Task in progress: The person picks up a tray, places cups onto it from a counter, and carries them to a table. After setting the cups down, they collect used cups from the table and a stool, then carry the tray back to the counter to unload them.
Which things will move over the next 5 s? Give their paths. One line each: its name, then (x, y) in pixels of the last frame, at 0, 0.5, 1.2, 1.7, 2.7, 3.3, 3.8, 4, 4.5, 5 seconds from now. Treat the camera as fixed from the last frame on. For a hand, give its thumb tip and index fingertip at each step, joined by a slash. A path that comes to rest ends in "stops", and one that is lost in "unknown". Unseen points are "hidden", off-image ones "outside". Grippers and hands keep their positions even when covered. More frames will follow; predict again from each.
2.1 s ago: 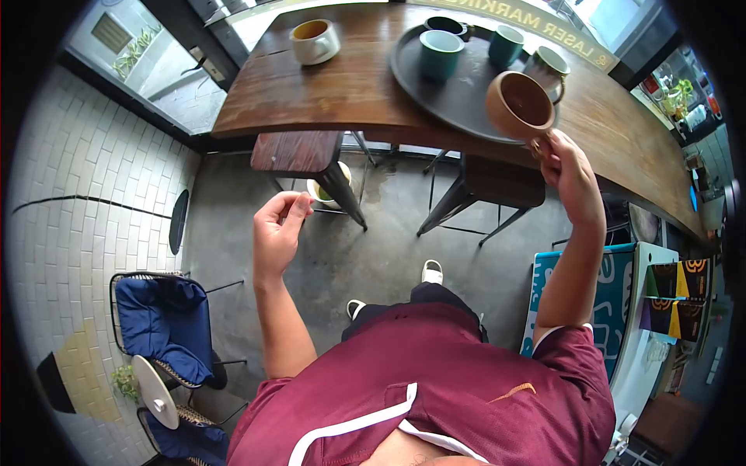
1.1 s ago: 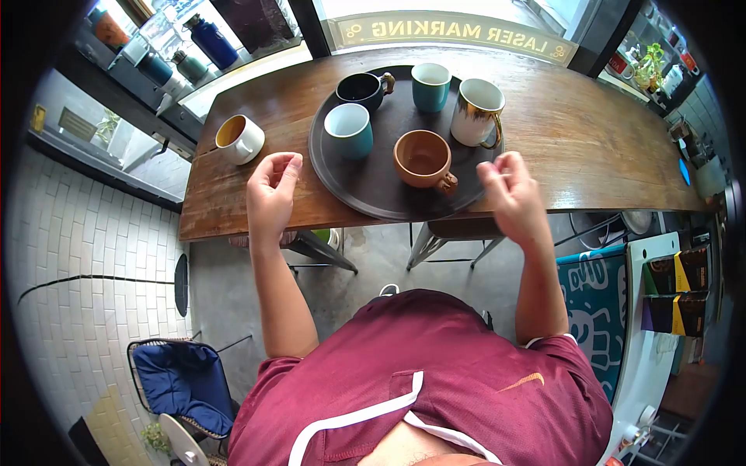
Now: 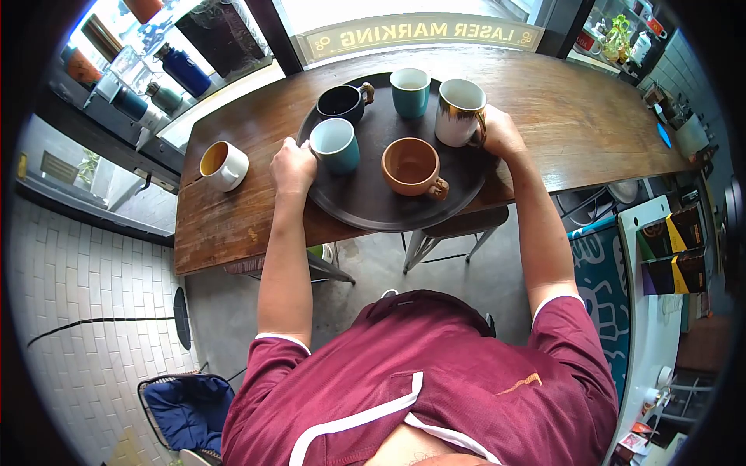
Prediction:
round dark serving tray: (394, 151) (425, 167) (575, 323) (602, 390) (634, 357) stops
brown clay mug: (411, 168) (444, 196) (565, 358) (589, 409) (626, 370) (629, 368) (629, 366) (629, 365) (641, 369) (641, 369)
tall white and gold mug: (460, 113) (515, 144) (628, 366) (618, 430) (640, 390) (640, 387) (640, 385) (640, 384) (647, 385) (648, 385)
teal cup with white interior: (409, 92) (466, 103) (637, 315) (639, 397) (654, 367) (654, 364) (654, 362) (653, 361) (659, 364) (659, 364)
teal cup with pale blue interior: (335, 146) (364, 142) (595, 302) (629, 371) (651, 337) stops
black mug with brown handle: (340, 105) (383, 97) (625, 279) (648, 365) (663, 336) stops
left hand: (307, 137)/(293, 146) (333, 124)/(320, 128) (566, 242)/(556, 228) (629, 336)/(624, 324) (653, 316)/(649, 311) (656, 317)/(652, 313) (654, 316)/(650, 309) (654, 316)/(650, 309) (674, 321)/(674, 317) (664, 372)/(665, 373)
right hand: (473, 122)/(474, 112) (514, 154)/(525, 141) (628, 364)/(627, 358) (616, 432)/(615, 430) (636, 391)/(637, 396) (638, 388)/(637, 393) (640, 387)/(643, 391) (640, 388)/(643, 391) (645, 404)/(640, 403) (645, 392)/(642, 391)

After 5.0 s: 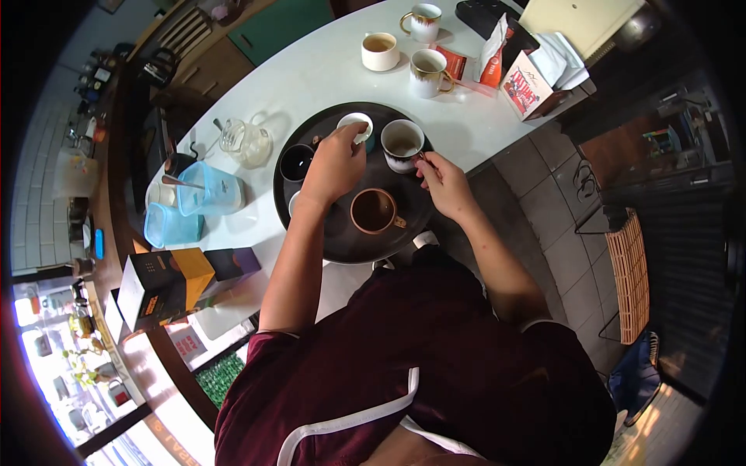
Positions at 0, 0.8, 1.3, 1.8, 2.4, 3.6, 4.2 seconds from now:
tall white and gold mug: (403, 144) (481, 115) (489, 104) stops
teal cup with white interior: (357, 128) (357, 128) (357, 128) (357, 128) (355, 132) (341, 74) (340, 73)
left hand: (364, 143)/(367, 124) (455, 118)/(469, 99) (472, 105)/(480, 88) (416, 108)/(412, 88) (304, 153)/(293, 134) (312, 176)/(290, 138) (315, 174)/(298, 138)
right hand: (419, 161)/(418, 161) (504, 130)/(498, 128) (512, 117)/(508, 114) (495, 130)/(501, 121) (358, 147)/(353, 108) (335, 83)/(353, 55) (394, 214)/(401, 219)

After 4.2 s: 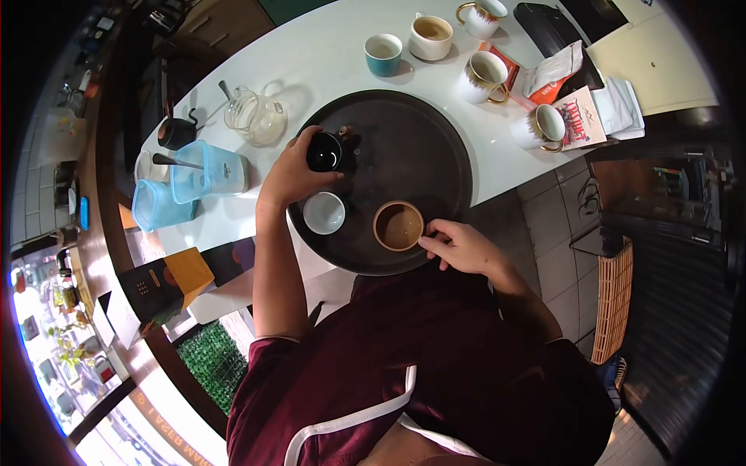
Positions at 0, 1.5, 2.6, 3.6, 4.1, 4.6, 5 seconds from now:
round dark serving tray: (380, 183) (380, 183) (380, 183) (380, 183) (380, 183) (372, 184) (337, 216)
brown clay mug: (399, 226) (512, 154) stops
teal cup with pale blue interior: (325, 213) (325, 213) (325, 213) (325, 213) (326, 213) (461, 165) (478, 127)
black mug with brown handle: (324, 151) (433, 79) (437, 73) (433, 79) stops
left hand: (339, 173)/(322, 125) (450, 100)/(429, 56) (454, 91)/(420, 54) (299, 193)/(270, 185) (273, 230)/(268, 220) (290, 178)/(281, 184) (236, 233)/(230, 234)
right hand: (422, 237)/(426, 238) (528, 170)/(519, 184) (519, 176)/(512, 176) (422, 211)/(420, 191) (324, 234)/(316, 190) (442, 184)/(470, 138) (455, 142)/(486, 104)

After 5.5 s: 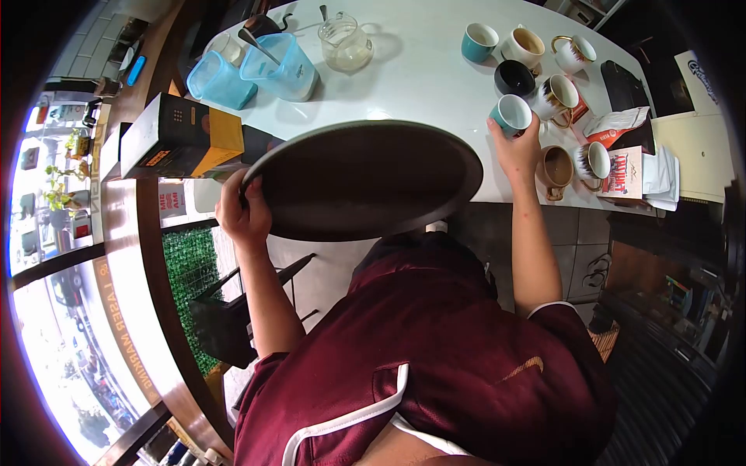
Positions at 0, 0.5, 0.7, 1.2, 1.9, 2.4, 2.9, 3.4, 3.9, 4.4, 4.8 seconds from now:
round dark serving tray: (362, 181) (365, 189) (377, 198) (485, 232) (579, 370) (630, 334) (662, 295) (684, 260) (690, 191) (686, 146) (676, 116)
left hand: (252, 171)/(249, 166) (250, 164)/(248, 159) (265, 159)/(263, 153) (407, 174)/(403, 175) (616, 363)/(621, 353) (665, 309)/(665, 305) (692, 270)/(693, 264) (704, 248)/(703, 242) (703, 180)/(698, 174) (699, 142)/(693, 133) (695, 115)/(690, 112)
right hand: (490, 117)/(523, 108) (491, 118)/(528, 113) (506, 172)/(515, 162) (550, 334)/(549, 297) (562, 441)/(567, 426) (621, 403)/(622, 391) (666, 355)/(668, 344) (700, 296)/(700, 285) (717, 223)/(714, 211) (713, 162)/(708, 150) (697, 117)/(688, 107)

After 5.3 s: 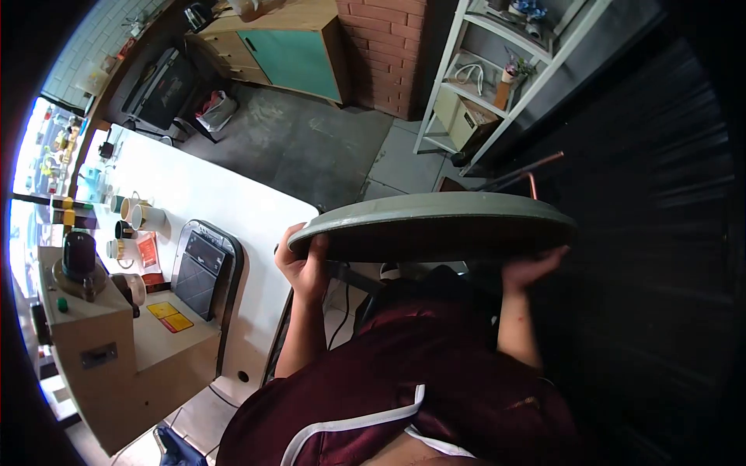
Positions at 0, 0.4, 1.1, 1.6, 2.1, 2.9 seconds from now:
round dark serving tray: (430, 228) (418, 134) (358, 48) (278, 26) (270, 8) (289, 16)
left hand: (320, 230)/(315, 224) (321, 147)/(317, 146) (288, 73)/(283, 77) (232, 53)/(233, 56) (235, 16)/(229, 21) (262, 12)/(262, 19)
right hand: (566, 245)/(543, 213) (537, 135)/(514, 120) (450, 27)/(427, 27) outside/(343, 2) outside (319, 11)/(328, 13)

